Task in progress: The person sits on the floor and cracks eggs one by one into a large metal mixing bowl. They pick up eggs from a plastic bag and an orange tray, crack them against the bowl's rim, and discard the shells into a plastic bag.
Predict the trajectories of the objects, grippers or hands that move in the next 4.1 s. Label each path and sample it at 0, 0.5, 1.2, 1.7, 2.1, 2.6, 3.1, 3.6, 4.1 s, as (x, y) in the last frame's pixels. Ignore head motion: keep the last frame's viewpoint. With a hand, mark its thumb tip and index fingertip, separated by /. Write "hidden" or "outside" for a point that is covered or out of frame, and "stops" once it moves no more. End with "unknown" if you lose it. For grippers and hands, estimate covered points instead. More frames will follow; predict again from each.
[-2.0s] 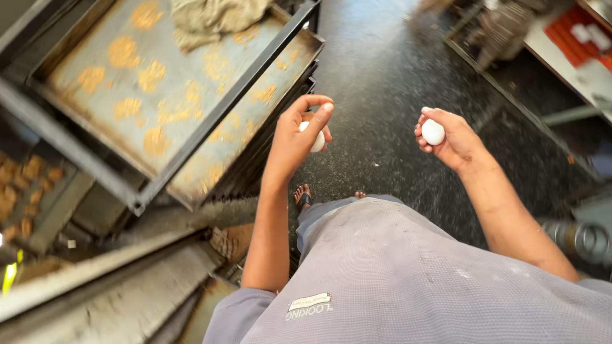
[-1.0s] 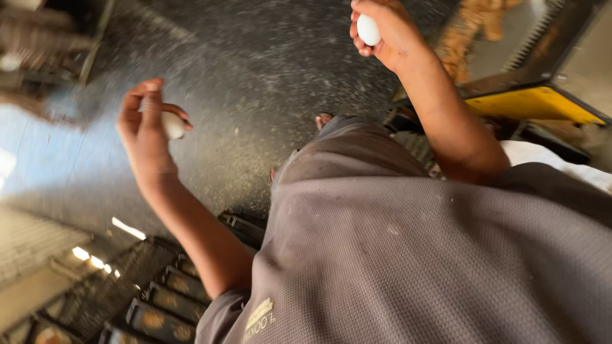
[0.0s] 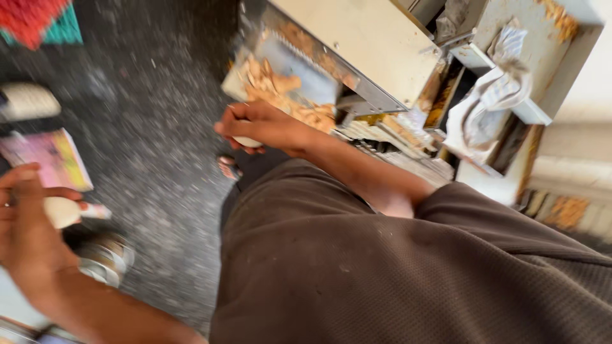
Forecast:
white egg: (247, 137) outside outside hidden outside outside outside outside outside
white egg: (59, 212) outside outside outside outside outside outside outside outside
left hand: (28, 176)/(38, 171) outside outside outside outside outside outside outside outside
right hand: (219, 127)/(233, 137) outside outside unknown

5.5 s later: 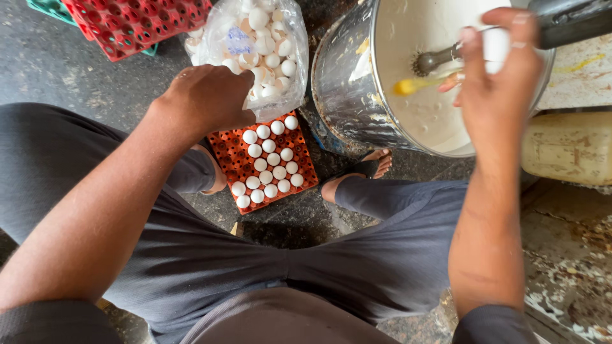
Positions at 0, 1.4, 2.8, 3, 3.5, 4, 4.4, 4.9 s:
white egg: hidden (394, 114) (461, 68) (507, 59) (461, 29) hidden hidden hidden
left hand: (248, 121)/(234, 92) (268, 59)/(253, 19) (277, 116)/(275, 74) (276, 117)/(273, 73) (253, 108)/(245, 71) (261, 162)/(252, 153) (270, 146)/(248, 129) (260, 143)/(242, 128)
right hand: (470, 35)/(479, 27) (396, 90)/(394, 86) (449, 54)/(449, 50) (489, 46)/(505, 29) (417, 22)/(434, 12) (284, 123)/(288, 127) (288, 152)/(292, 145) (278, 157)/(287, 142)

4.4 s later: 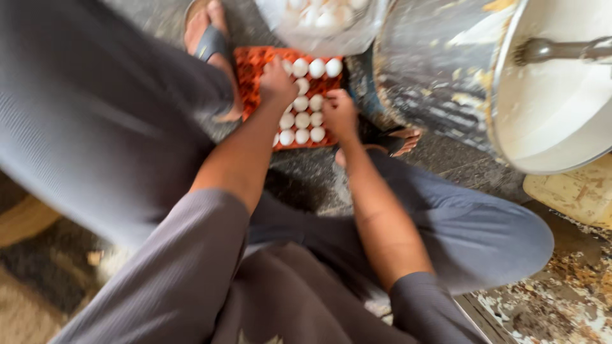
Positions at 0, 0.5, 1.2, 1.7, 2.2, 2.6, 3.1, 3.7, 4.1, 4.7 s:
white egg: (316, 101) (315, 102) (526, 37) (550, 67) (557, 66) (550, 60) (593, 60) hidden hidden hidden
white egg: (271, 68) (282, 67) (327, 108) (383, 5) outside outside outside outside outside outside
left hand: (298, 84)/(279, 56) (288, 76)/(272, 51) (331, 105)/(325, 93) outside outside outside outside outside outside outside
right hand: (320, 98)/(325, 91) (306, 99)/(320, 86) (473, 51)/(508, 18) (544, 44)/(556, 32) (530, 48)/(554, 23) (523, 43)/(564, 13) (572, 32)/outside (475, 48)/outside (484, 114)/(472, 88) (471, 114)/(465, 86)

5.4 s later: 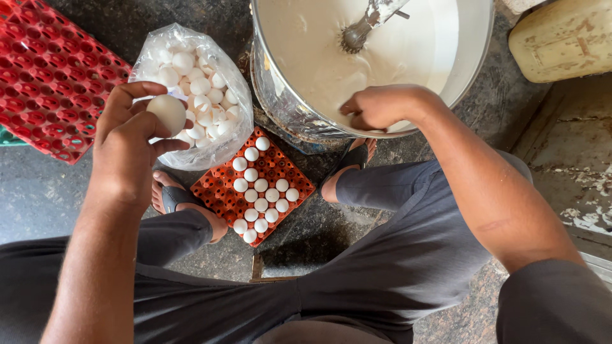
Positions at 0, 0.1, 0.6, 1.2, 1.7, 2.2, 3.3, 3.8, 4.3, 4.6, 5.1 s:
white egg: (165, 116) (170, 116) (169, 113) (167, 112) (173, 103) (185, 79) (170, 107) (207, 121) (245, 135) (267, 144) (341, 88)
left hand: (157, 124)/(161, 90) (159, 125)/(164, 91) (159, 122)/(164, 87) (158, 120)/(162, 85) (164, 107)/(167, 78) (175, 82)/(174, 55) (164, 96)/(167, 103) unknown
right hand: (359, 120)/(347, 112) (353, 116)/(342, 113) (397, 81)/(386, 62) (385, 96)/(384, 90) (393, 41)/(409, 53) (423, 61)/(416, 59) (479, 69)/(450, 63) (436, 82)/(434, 76) (379, 120)/(353, 118) (274, 118)/(249, 120) (332, 94)/(326, 66)

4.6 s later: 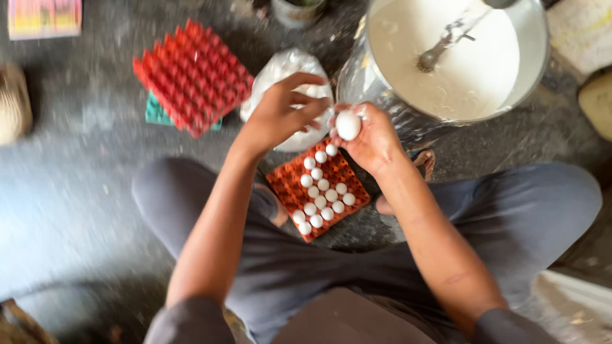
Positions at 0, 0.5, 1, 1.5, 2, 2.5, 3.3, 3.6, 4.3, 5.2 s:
white egg: (348, 124) (412, 91) (460, 71) (513, 44) (431, 59) hidden hidden hidden hidden hidden
white egg: (341, 188) (341, 188) (341, 188) (341, 188) (341, 188) (341, 188) (341, 168) (341, 159) (418, 86) (460, 54)
white egg: (310, 163) (310, 163) (310, 163) (310, 163) (310, 163) (310, 163) (309, 167) (314, 186) hidden hidden
left hand: (320, 105)/(317, 85) (297, 135)/(287, 107) (310, 169)/(307, 149) (316, 173)/(311, 157) (322, 179)/(302, 167) (323, 168)/(309, 166) (317, 166)/(301, 168) (316, 172)/(317, 178) (320, 192)/(302, 195) (322, 184)/(305, 194)
right hand: (359, 103)/(338, 106) (404, 94)/(402, 75) (443, 72)/(440, 64) (481, 46)/(485, 35) (424, 65)/(426, 48) (347, 153)/(338, 141) (341, 199)/(331, 179) (341, 171)/(335, 160) (419, 95)/(406, 76) (448, 54)/(442, 48)

